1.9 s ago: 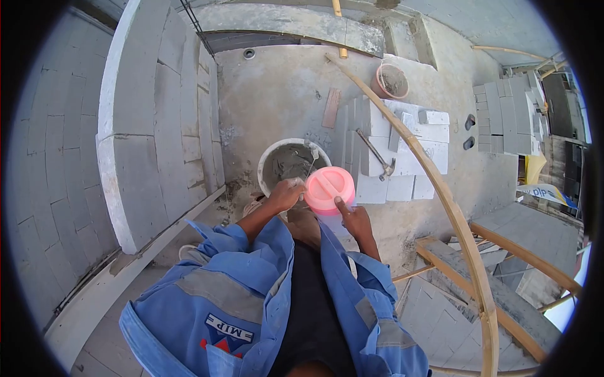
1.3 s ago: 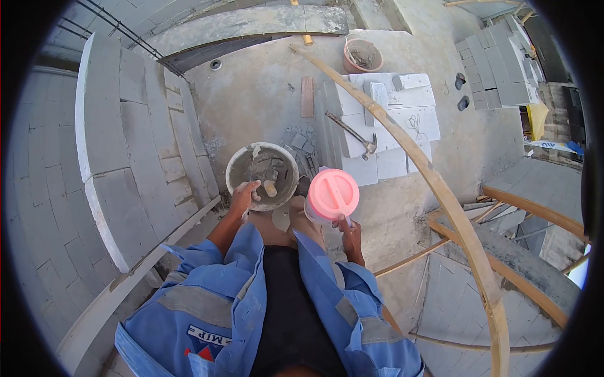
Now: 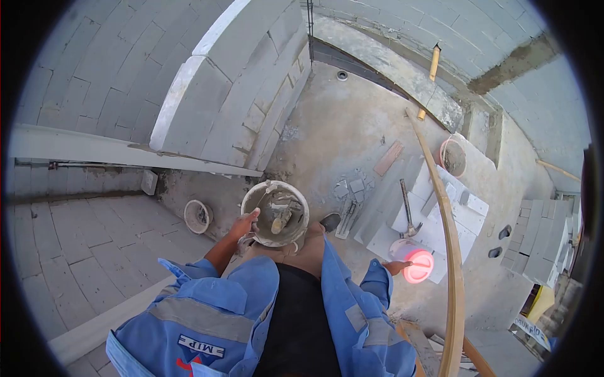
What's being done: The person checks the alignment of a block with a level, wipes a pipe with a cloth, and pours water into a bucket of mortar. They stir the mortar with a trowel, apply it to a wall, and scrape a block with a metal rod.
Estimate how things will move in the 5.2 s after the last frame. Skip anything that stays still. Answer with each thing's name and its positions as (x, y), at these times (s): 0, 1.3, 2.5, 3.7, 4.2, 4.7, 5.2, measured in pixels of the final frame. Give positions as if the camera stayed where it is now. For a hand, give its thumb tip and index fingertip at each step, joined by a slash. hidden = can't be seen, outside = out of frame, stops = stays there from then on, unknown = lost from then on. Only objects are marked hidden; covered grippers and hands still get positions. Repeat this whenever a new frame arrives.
white mortar bucket: (275, 214) (111, 222) (141, 108) (152, 111) stops
mortar-covered trowel: (280, 217) (113, 221) (143, 111) (166, 123) (148, 117) (153, 115) (158, 109)
left hand: (257, 208)/(256, 221) (98, 209)/(106, 218) (131, 103)/(133, 108) (156, 95)/(162, 93) (154, 101)/(164, 99) stops
right hand: (397, 310)/(388, 306) (264, 213)/(265, 204) (174, 159)/(179, 166) (159, 124)/(165, 127) (137, 122)/(141, 127) (146, 115)/(147, 118) (151, 107)/(154, 113)

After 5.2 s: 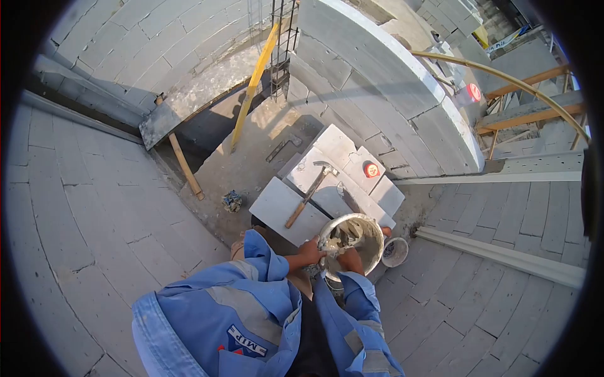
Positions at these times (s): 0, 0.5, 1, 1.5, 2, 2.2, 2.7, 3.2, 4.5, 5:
white mortar bucket: (351, 246) (350, 246) (349, 247) (350, 246) (348, 246) (350, 246) (349, 247) (346, 248) (344, 255) (340, 254)
mortar-covered trowel: (343, 243) (360, 248) (348, 248) (357, 247) (344, 253) (350, 257) (367, 256) (345, 261) (309, 249) (314, 236)
left hand: (327, 254)/(318, 238) (327, 257)/(319, 241) (325, 255)/(316, 240) (327, 254)/(318, 242) (326, 251)/(316, 241) (327, 254)/(316, 242) (324, 256)/(316, 234) (320, 251)/(320, 233) (323, 236)/(353, 229) (320, 229)/(350, 227)
right hand: (336, 256)/(342, 252) (355, 262)/(359, 263) (337, 262)/(339, 262) (349, 261)/(352, 260) (336, 265)/(337, 264) (341, 272)/(341, 271) (359, 270)/(361, 271) (331, 278)/(337, 277) (300, 243)/(301, 247) (323, 240)/(318, 233)

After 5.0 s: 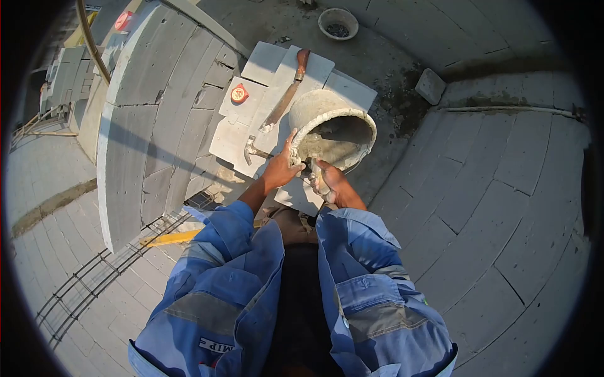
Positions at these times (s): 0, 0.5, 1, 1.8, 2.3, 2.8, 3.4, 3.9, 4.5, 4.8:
white mortar bucket: (332, 133) (329, 133) (330, 133) (326, 131) (331, 130) (343, 135) (344, 137) (344, 140) (332, 144) (335, 144)
mortar-covered trowel: (314, 170) (359, 146) (318, 175) (355, 128) (325, 120) (339, 119) (347, 133) (345, 161) (344, 154) (327, 176)
left hand: (303, 167)/(293, 129) (304, 163)/(285, 133) (303, 165)/(289, 129) (294, 135)/(292, 110) (293, 136)/(289, 108) (313, 138)/(308, 104) (317, 140)/(312, 109) (323, 147)/(318, 111) (308, 156)/(302, 120) (309, 162)/(303, 125)
right hand: (317, 157)/(311, 165) (356, 169)/(366, 161) (321, 170)/(316, 180) (358, 140)/(361, 141) (325, 144)/(327, 139) (333, 138)/(333, 136) (346, 152)/(347, 152) (348, 184)/(348, 179) (338, 167)/(343, 163) (325, 175)/(323, 180)

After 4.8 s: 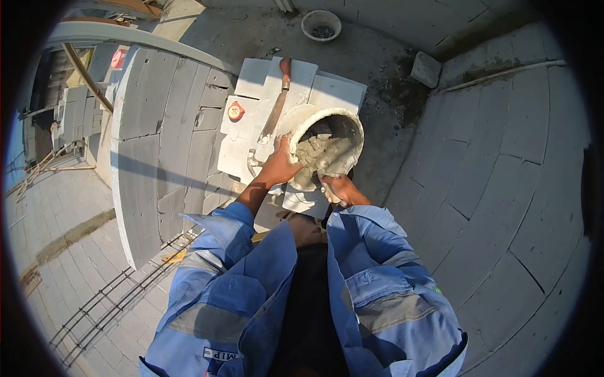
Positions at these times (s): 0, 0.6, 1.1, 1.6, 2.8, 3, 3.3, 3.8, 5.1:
mortar-covered trowel: (323, 177) (322, 146) (331, 156) (336, 155) (318, 162) (331, 135) (334, 148) (332, 171) (311, 150)
right hand: (320, 176)/(320, 182) (322, 163)/(325, 161) (339, 173)/(341, 172) (332, 166)/(341, 162) (325, 180)/(325, 176) (339, 153)/(340, 145) (338, 166)/(342, 160) (338, 196)/(340, 182) (313, 171)/(314, 170)

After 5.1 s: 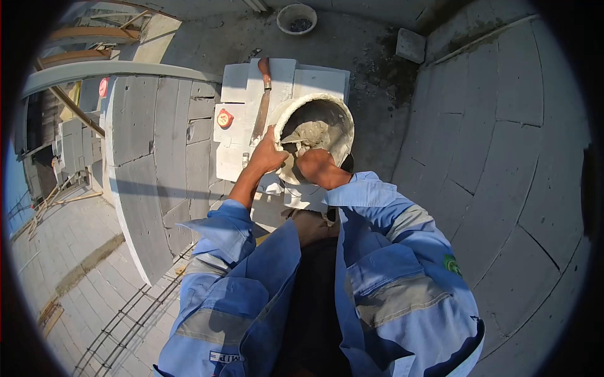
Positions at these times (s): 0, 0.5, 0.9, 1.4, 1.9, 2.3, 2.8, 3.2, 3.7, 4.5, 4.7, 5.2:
mortar-covered trowel: (298, 146) (324, 117) (321, 154) (324, 166) (331, 137) (321, 152) (319, 162) (332, 148) (304, 153) (305, 161) (319, 134) (313, 160)
left hand: (285, 153)/(276, 126) (288, 146)/(276, 122) (295, 153)/(277, 125) (295, 162)/(279, 134) (293, 159)/(278, 130) (296, 155)/(279, 130) (293, 154)/(277, 129) (297, 164)/(278, 135) (289, 159)/(276, 133) (282, 153)/(262, 135) (289, 155)/(272, 133) (297, 159)/(280, 133)
right hand: (303, 166)/(305, 165) (327, 133)/(328, 132) (333, 171)/(332, 168) (319, 171)/(324, 172) (331, 158)/(333, 143) (329, 168)/(330, 164) (332, 189)/(327, 174) (331, 157)/(336, 150) (299, 151)/(299, 153) (315, 176)/(317, 175) (331, 161)/(332, 157) (326, 174)/(325, 168)

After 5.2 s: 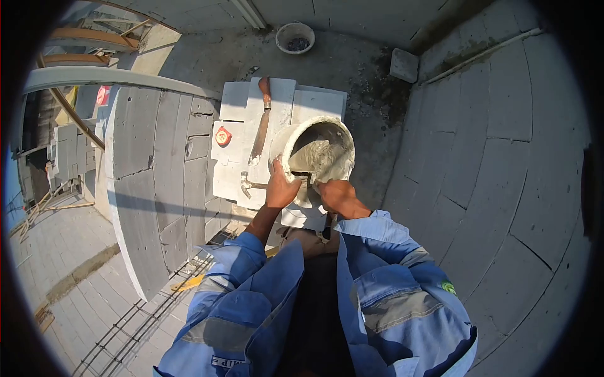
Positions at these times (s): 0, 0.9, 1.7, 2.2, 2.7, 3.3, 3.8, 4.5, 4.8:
white mortar bucket: (314, 156) (316, 163) (312, 160) (312, 162) (315, 161) (315, 157) (318, 153) (326, 159) (326, 163)
mortar-covered trowel: (313, 180) (312, 192) (321, 180) (331, 191) (330, 155) (318, 159) (304, 171) (326, 167) (354, 167)
left hand: (298, 179)/(282, 153) (300, 183)/(283, 156) (296, 181)/(277, 156) (297, 184)/(278, 158) (291, 177)/(278, 153) (289, 174)/(271, 151) (293, 170)/(276, 145) (315, 178)/(298, 151) (315, 183)/(298, 155)
right hand: (326, 194)/(325, 189) (306, 183)/(303, 185) (325, 198)/(328, 195) (325, 187)/(328, 190) (331, 171)/(336, 168) (329, 186)/(329, 181) (310, 192)/(310, 191) (339, 188)/(337, 176) (356, 179)/(358, 172)

